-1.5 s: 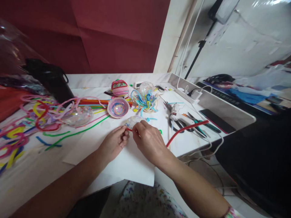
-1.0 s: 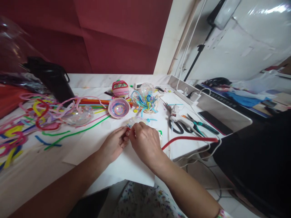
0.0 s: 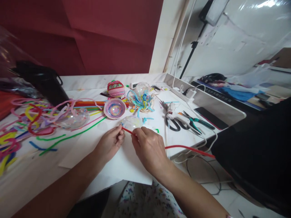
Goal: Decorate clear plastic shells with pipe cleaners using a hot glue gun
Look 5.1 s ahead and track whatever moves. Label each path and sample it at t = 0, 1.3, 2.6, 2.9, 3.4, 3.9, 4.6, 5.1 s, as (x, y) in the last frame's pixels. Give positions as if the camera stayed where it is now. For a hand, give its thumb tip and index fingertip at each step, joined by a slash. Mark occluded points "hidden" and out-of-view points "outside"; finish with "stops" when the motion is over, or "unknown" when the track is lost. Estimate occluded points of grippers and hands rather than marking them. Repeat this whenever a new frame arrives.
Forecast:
red pipe cleaner: (169, 147) (138, 135) (140, 132) (139, 131) (138, 131) (138, 130) (139, 125) (138, 127)
clear plastic half shell: (131, 123) (130, 124) (130, 123) (130, 123) (130, 124) (129, 123) (126, 118) (125, 119)
left hand: (121, 126)/(120, 130) (117, 126)/(116, 128) (116, 126)/(116, 129) (116, 127)/(115, 129) (116, 127)/(113, 128) (115, 127)/(112, 128) (111, 126)/(107, 126) (112, 127)/(106, 125)
right hand: (136, 135)/(135, 139) (140, 136)/(138, 137) (143, 133)/(141, 134) (143, 132)/(141, 129) (144, 131)/(141, 127) (141, 131)/(141, 127) (141, 125)/(144, 122) (140, 125)/(140, 125)

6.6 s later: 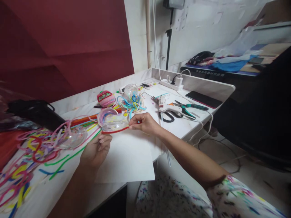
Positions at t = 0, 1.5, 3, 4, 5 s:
red pipe cleaner: (126, 128) (126, 124) (133, 125) stops
clear plastic half shell: (115, 124) (115, 121) (121, 122) (120, 124) (122, 123)
left hand: (104, 136)/(96, 137) (104, 137)/(96, 138) (109, 133)/(104, 135) (109, 135)/(106, 136) (111, 134)/(109, 136)
right hand: (127, 129)/(130, 127) (128, 121)/(124, 113) (135, 124)/(137, 124) (132, 123)/(135, 123) (134, 123)/(138, 121)

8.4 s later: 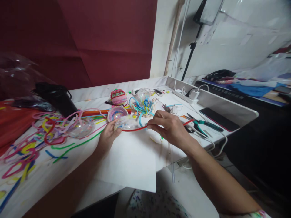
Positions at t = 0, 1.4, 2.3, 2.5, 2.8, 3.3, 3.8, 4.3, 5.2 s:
red pipe cleaner: (146, 127) (139, 122) (137, 122) (138, 123) (139, 123) (140, 126) (141, 128) (144, 132) (145, 133)
clear plastic half shell: (127, 124) (126, 122) (126, 124) (126, 124) (127, 126) (127, 126) (127, 127) (128, 129) (128, 131)
left hand: (121, 127)/(118, 120) (119, 126)/(117, 121) (117, 126)/(117, 122) (117, 126)/(117, 122) (116, 126)/(117, 122) (115, 126)/(117, 122) (115, 125)/(119, 120) (117, 126)/(119, 122) (117, 128)/(120, 121)
right hand: (148, 124)/(147, 125) (142, 120)/(144, 123) (138, 122)/(142, 124) (138, 122)/(142, 124) (138, 124)/(142, 124) (138, 126)/(142, 124) (138, 126)/(141, 125) (140, 128)/(142, 126) (140, 129)/(142, 126)

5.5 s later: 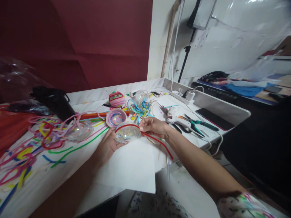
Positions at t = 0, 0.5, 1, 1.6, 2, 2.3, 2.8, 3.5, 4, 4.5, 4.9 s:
red pipe cleaner: (145, 134) (143, 134) (144, 134) (145, 134) (146, 133) (146, 133) (147, 129) (138, 112) (132, 102) (138, 104) (141, 109)
clear plastic half shell: (127, 133) (126, 134) (126, 133) (125, 133) (125, 132) (125, 133) (126, 134) (121, 130) (118, 128) (121, 129) (120, 130)
right hand: (139, 130)/(141, 127) (138, 130)/(140, 127) (139, 129)/(140, 126) (139, 129)/(141, 127) (140, 129)/(141, 126) (139, 129)/(141, 126) (138, 128)/(141, 123) (158, 118)/(159, 118) (181, 126)/(177, 124) (180, 123)/(175, 117) (178, 122)/(176, 118)

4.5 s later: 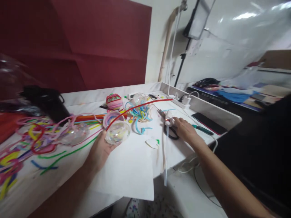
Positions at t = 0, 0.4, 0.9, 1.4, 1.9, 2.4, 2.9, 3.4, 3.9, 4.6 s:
red pipe cleaner: (136, 107) (140, 112) (135, 110) (137, 110) (140, 114) (141, 114) (140, 113) (139, 110) (137, 104) (137, 109)
clear plastic half shell: (118, 133) (118, 134) (116, 133) (116, 132) (116, 138) (116, 137) (115, 138) stops
white hot glue gun: (170, 121) (168, 121) (195, 112) hidden (124, 144) (117, 143) (114, 145) (106, 147) (106, 147) (108, 145)
left hand: (105, 129)/(113, 126) (106, 130)/(111, 128) (106, 129)/(112, 127) (107, 128)/(113, 126) (108, 131)/(112, 130) (108, 132)/(112, 131) (108, 132)/(112, 132) (109, 132)/(111, 133) (109, 132)/(111, 131) (109, 132)/(111, 130)
right hand: (177, 126)/(172, 120) (175, 125)/(172, 122) (192, 121)/(189, 120) (203, 146)/(185, 139) (145, 152)/(138, 151) (140, 150)/(137, 155) (138, 151)/(135, 154) (136, 153)/(133, 156) (135, 154)/(131, 155) (137, 154)/(134, 157)

